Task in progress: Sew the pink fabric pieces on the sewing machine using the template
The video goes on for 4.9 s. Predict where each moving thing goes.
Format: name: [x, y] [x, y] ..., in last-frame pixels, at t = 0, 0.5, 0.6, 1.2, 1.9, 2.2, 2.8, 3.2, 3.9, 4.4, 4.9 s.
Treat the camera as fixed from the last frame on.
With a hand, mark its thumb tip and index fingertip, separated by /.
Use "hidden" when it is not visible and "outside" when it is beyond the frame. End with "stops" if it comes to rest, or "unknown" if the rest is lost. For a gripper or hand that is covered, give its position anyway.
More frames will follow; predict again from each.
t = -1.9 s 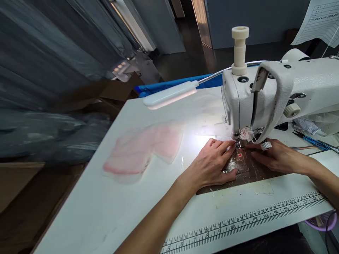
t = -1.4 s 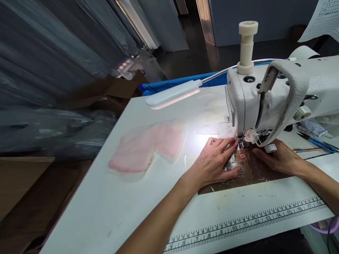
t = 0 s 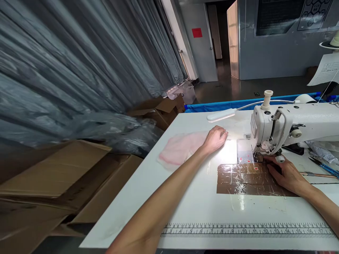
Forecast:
sheer pink fabric piece: hidden hidden hidden [178, 151] [221, 171] [255, 186] [259, 174] [260, 172] [247, 175] [243, 175] [243, 175]
left hand: [227, 134]/[229, 135] [230, 132]/[228, 130] [230, 134]/[228, 129] [176, 140]/[176, 139] [217, 164]/[223, 164] [269, 227]/[270, 212] [251, 182]/[239, 180] [244, 165]/[245, 161] [242, 158]/[243, 162] [239, 172]/[238, 159] [239, 171]/[235, 157]
right hand: [269, 164]/[262, 161] [269, 164]/[261, 161] [268, 165]/[262, 161] [268, 167]/[260, 163] [262, 175]/[260, 181] [256, 175]/[256, 186] [270, 167]/[272, 170] [277, 173]/[280, 173] [250, 172]/[250, 170] [261, 178]/[252, 172] [265, 176]/[255, 171]

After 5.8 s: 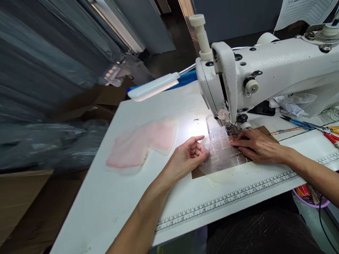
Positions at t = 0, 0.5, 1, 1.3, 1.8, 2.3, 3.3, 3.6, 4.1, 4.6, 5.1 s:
sheer pink fabric piece: [217, 152] [216, 155] [224, 151] [223, 147] [222, 147] [223, 147] [223, 146] [223, 145] [223, 143] [219, 136] [220, 139]
left hand: [211, 152]/[206, 138] [206, 145]/[204, 136] [227, 145]/[225, 141] [223, 138]/[222, 134] [223, 141]/[225, 135] [224, 143]/[227, 132] [224, 143]/[229, 132] [225, 143]/[228, 132] [224, 138]/[223, 134] [222, 135]/[220, 126] [225, 158]/[229, 154]
right hand: [239, 149]/[228, 147] [242, 155]/[230, 156] [241, 154]/[230, 154] [238, 148]/[227, 145] [237, 148]/[227, 145] [237, 147]/[227, 146] [238, 148]/[227, 146] [237, 148]/[227, 145] [237, 148]/[226, 141] [238, 146]/[227, 140] [242, 139]/[235, 142]

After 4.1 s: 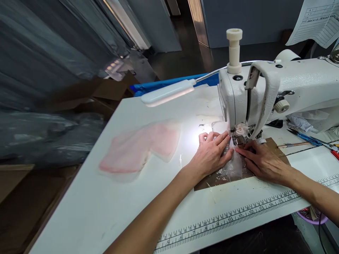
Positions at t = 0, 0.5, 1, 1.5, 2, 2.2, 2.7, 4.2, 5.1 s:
sheer pink fabric piece: [229, 153] [227, 146] [228, 149] [230, 151] [230, 151] [230, 150] [230, 151] [226, 143] [223, 137]
left hand: [231, 147]/[229, 143] [229, 144]/[228, 134] [234, 170]/[237, 166] [235, 172]/[239, 172] [235, 170]/[238, 168] [235, 168]/[236, 168] [237, 171]/[239, 170] [232, 167]/[236, 152] [234, 163]/[233, 144]
right hand: [245, 159]/[233, 151] [247, 158]/[235, 150] [250, 151]/[243, 153] [247, 153]/[235, 153] [247, 156]/[235, 154] [247, 157]/[234, 155] [247, 158]/[235, 157] [244, 155]/[234, 152] [253, 136]/[253, 144]

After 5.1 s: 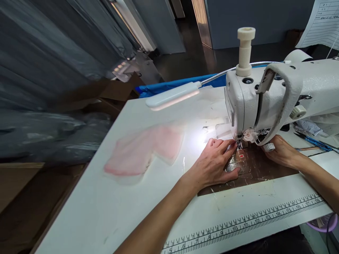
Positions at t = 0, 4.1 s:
left hand: [238, 167]/[237, 148] [251, 253]/[249, 243]
right hand: [259, 139]/[259, 148] [260, 238]/[240, 178]

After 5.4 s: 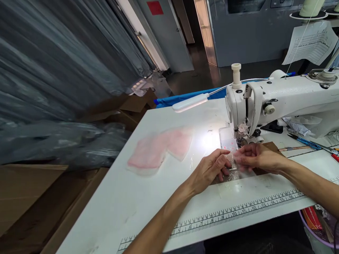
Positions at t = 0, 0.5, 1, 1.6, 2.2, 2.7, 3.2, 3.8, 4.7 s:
left hand: [227, 155]/[232, 154] [228, 161]/[225, 149] [227, 161]/[222, 150] [228, 161]/[223, 150] [226, 162]/[223, 150] [226, 161]/[223, 151] [236, 159]/[238, 158] [237, 153]/[239, 146] [236, 155]/[240, 145]
right hand: [233, 162]/[234, 159] [250, 145]/[250, 149] [247, 163]/[237, 162] [247, 161]/[236, 158] [248, 162]/[238, 161] [251, 168]/[240, 171] [250, 168]/[240, 171] [248, 160]/[238, 159] [248, 159]/[239, 159]

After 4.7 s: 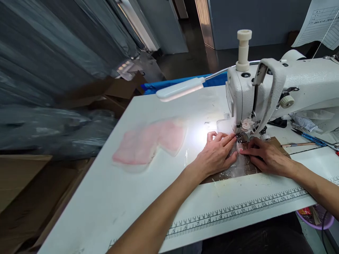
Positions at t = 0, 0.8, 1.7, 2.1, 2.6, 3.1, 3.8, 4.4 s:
sheer pink fabric piece: [235, 155] [236, 153] [232, 144] [233, 148] [233, 145] [234, 147] [232, 145] [230, 142]
left hand: [236, 152]/[239, 140] [236, 151]/[239, 144] [236, 160]/[236, 164] [234, 157]/[232, 160] [237, 158]/[237, 161] [241, 163]/[241, 165] [237, 173]/[243, 168] [237, 168]/[240, 155]
right hand: [248, 157]/[239, 156] [247, 154]/[238, 148] [253, 149]/[246, 151] [247, 157]/[243, 158] [246, 153]/[242, 150] [248, 152]/[238, 147] [249, 155]/[238, 152] [246, 153]/[238, 147]

